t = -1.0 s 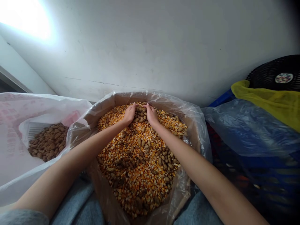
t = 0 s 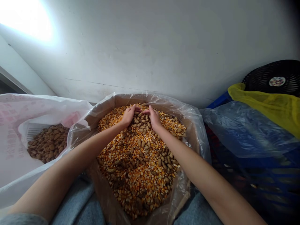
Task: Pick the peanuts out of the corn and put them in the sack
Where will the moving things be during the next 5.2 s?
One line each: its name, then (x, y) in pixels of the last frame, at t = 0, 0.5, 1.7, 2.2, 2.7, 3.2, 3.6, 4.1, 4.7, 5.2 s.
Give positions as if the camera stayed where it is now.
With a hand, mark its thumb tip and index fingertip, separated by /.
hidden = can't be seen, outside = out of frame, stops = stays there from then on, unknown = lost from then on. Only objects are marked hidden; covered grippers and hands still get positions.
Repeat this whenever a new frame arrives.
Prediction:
heap of peanuts in shells: (142, 121) (141, 126) (138, 140) stops
left hand: (136, 105)/(143, 109) (139, 108)/(145, 112) (136, 124)/(141, 126) (109, 111)/(112, 110) (112, 113)/(114, 113) (122, 106)/(123, 106) (127, 101)/(130, 105) (132, 103)/(135, 106) (129, 103)/(135, 108) (133, 105)/(137, 109)
right hand: (150, 106)/(142, 113) (147, 108)/(140, 115) (143, 125)/(137, 127) (171, 115)/(166, 116) (170, 113)/(167, 114) (158, 106)/(156, 110) (154, 105)/(152, 109) (153, 104)/(149, 109) (152, 106)/(148, 110) (152, 105)/(147, 110)

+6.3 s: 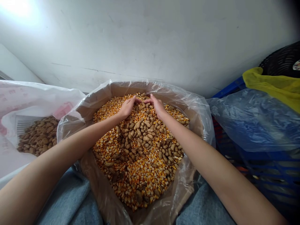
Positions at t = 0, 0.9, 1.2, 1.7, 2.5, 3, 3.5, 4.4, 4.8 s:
left hand: (136, 96)/(142, 102) (136, 97)/(142, 104) (135, 97)/(142, 104) (134, 97)/(141, 104) (132, 95)/(139, 103) (131, 95)/(139, 102) (131, 94)/(139, 101) (112, 92)/(117, 95) (116, 97)/(117, 96)
right hand: (152, 94)/(144, 102) (150, 93)/(144, 104) (148, 93)/(144, 105) (149, 94)/(143, 105) (148, 95)/(144, 105) (142, 100)/(139, 112) (145, 95)/(134, 109) (178, 92)/(169, 95) (169, 102)/(168, 106)

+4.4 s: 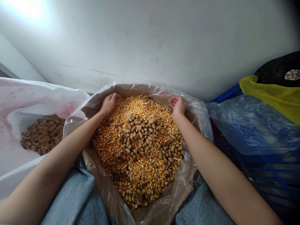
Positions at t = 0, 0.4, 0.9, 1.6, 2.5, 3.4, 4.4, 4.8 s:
left hand: (116, 93)/(120, 97) (119, 98)/(120, 97) (124, 101)/(123, 98) (124, 100)/(125, 100) (130, 99)/(131, 98) (142, 97)/(142, 97) (140, 96)/(141, 99) (142, 96)/(144, 100)
right hand: (179, 96)/(171, 98) (170, 104)/(169, 108) (165, 106)/(165, 107) (164, 105)/(161, 108) (155, 102)/(153, 104) (147, 97)/(147, 97) (153, 95)/(148, 100) (154, 95)/(146, 100)

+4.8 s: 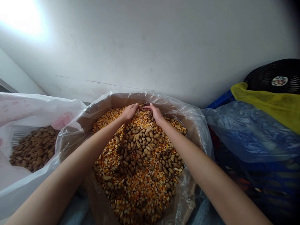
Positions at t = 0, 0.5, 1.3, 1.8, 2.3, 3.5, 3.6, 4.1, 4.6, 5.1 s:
left hand: (139, 104)/(142, 108) (138, 105)/(141, 109) (136, 103)/(142, 111) (135, 102)/(142, 110) (135, 101)/(141, 109) (139, 107)/(143, 110) (135, 102)/(142, 104) (140, 118)/(141, 115) (143, 125)/(143, 124) (137, 130)/(138, 127)
right hand: (150, 103)/(143, 108) (149, 104)/(144, 109) (150, 103)/(143, 112) (150, 103)/(143, 113) (150, 102)/(142, 112) (149, 103)/(141, 111) (150, 102)/(140, 110) (147, 122)/(144, 121) (158, 110)/(155, 107) (153, 128)/(151, 126)

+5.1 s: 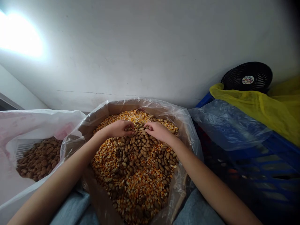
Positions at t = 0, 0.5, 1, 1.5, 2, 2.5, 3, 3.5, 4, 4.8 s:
handful of peanuts: hidden hidden (122, 125) (122, 125) (123, 124) (122, 125) (121, 123) (120, 122) (129, 138) (120, 125)
handful of peanuts: hidden hidden (157, 119) (148, 136) (149, 129) (149, 135) (157, 125) (147, 136) (147, 137) (156, 133)
left hand: (132, 133)/(133, 130) (134, 135)/(134, 134) (126, 117)/(130, 119) (135, 137)/(136, 133) (128, 115)/(128, 119) (128, 118)/(131, 117) (140, 146)/(131, 141) (123, 114)/(124, 120) (136, 141)/(133, 140) (123, 114)/(128, 119)
right hand: (147, 130)/(145, 128) (143, 135)/(144, 134) (161, 110)/(152, 115) (144, 144)/(142, 137) (143, 132)/(143, 131) (146, 140)/(147, 137) (155, 114)/(157, 121) (141, 141)/(144, 138) (141, 142)/(145, 142) (147, 125)/(153, 133)

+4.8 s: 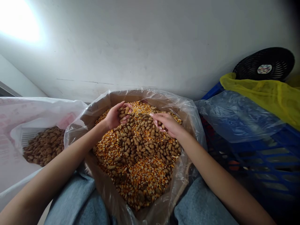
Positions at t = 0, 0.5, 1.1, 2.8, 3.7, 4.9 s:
handful of peanuts: (123, 114) (125, 130) (119, 111) hidden hidden hidden
handful of peanuts: (160, 124) (156, 128) (148, 127) hidden hidden hidden
left hand: (126, 104)/(131, 109) (134, 131)/(127, 132) (122, 103)/(125, 109) outside (124, 139)/(126, 136) (128, 145)/(125, 141)
right hand: (152, 115)/(157, 123) (149, 129)/(153, 133) (142, 130)/(141, 128) (17, 111)/(36, 108) (129, 136)/(130, 133) (137, 137)/(137, 135)

